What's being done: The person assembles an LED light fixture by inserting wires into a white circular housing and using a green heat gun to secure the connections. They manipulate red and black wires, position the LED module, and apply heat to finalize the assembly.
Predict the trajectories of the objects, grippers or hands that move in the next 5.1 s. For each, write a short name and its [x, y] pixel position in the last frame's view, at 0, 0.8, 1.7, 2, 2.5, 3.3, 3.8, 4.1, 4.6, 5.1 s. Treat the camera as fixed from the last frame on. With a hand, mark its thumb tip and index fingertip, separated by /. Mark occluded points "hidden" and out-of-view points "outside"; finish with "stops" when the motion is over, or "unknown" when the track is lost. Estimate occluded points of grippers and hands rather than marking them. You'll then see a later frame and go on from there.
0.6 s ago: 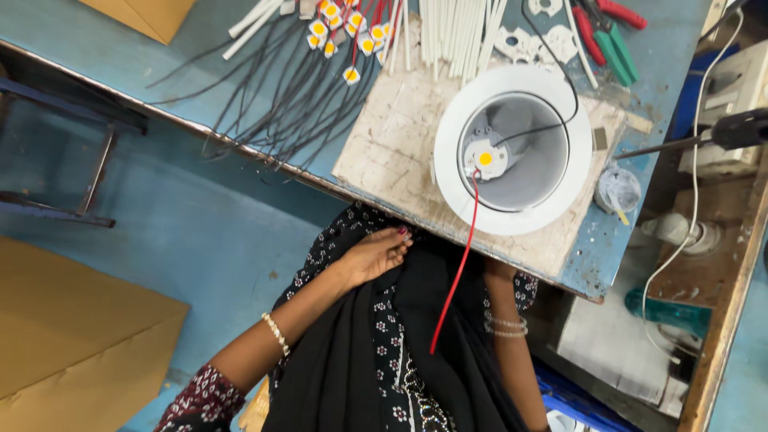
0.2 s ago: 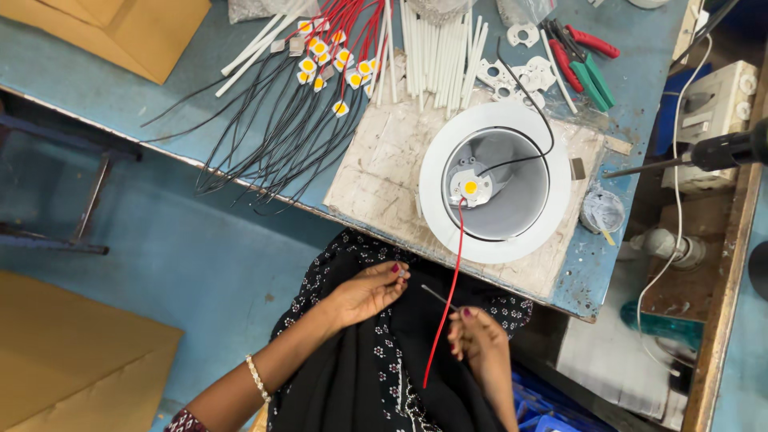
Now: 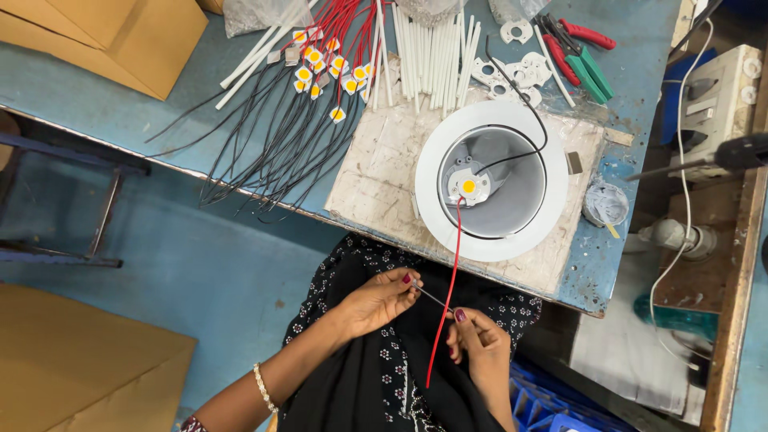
small white plastic grommet: [415, 283] hidden [478, 338] [473, 339] [476, 334] hidden hidden hidden [440, 308] [448, 317]
thin metal rod tool: [436, 299] hidden [479, 329] [473, 335] [477, 328] hidden hidden [462, 374] hidden hidden
left hand: [408, 279]/[415, 277] [454, 329]/[462, 328] [467, 344]/[472, 325] [470, 350]/[471, 329] [467, 349]/[470, 326] [444, 348]/[448, 344] [451, 365]/[452, 357] [450, 359]/[450, 350] [440, 317]/[444, 304] [446, 327]/[456, 311]
right hand: [462, 315]/[448, 315] [456, 345]/[442, 341] [482, 350]/[466, 358] [475, 349]/[460, 348] [481, 346]/[462, 348] [452, 354]/[449, 373] [457, 371]/[462, 390] [477, 383]/[476, 392] [499, 288]/[503, 277] [481, 238]/[494, 223]

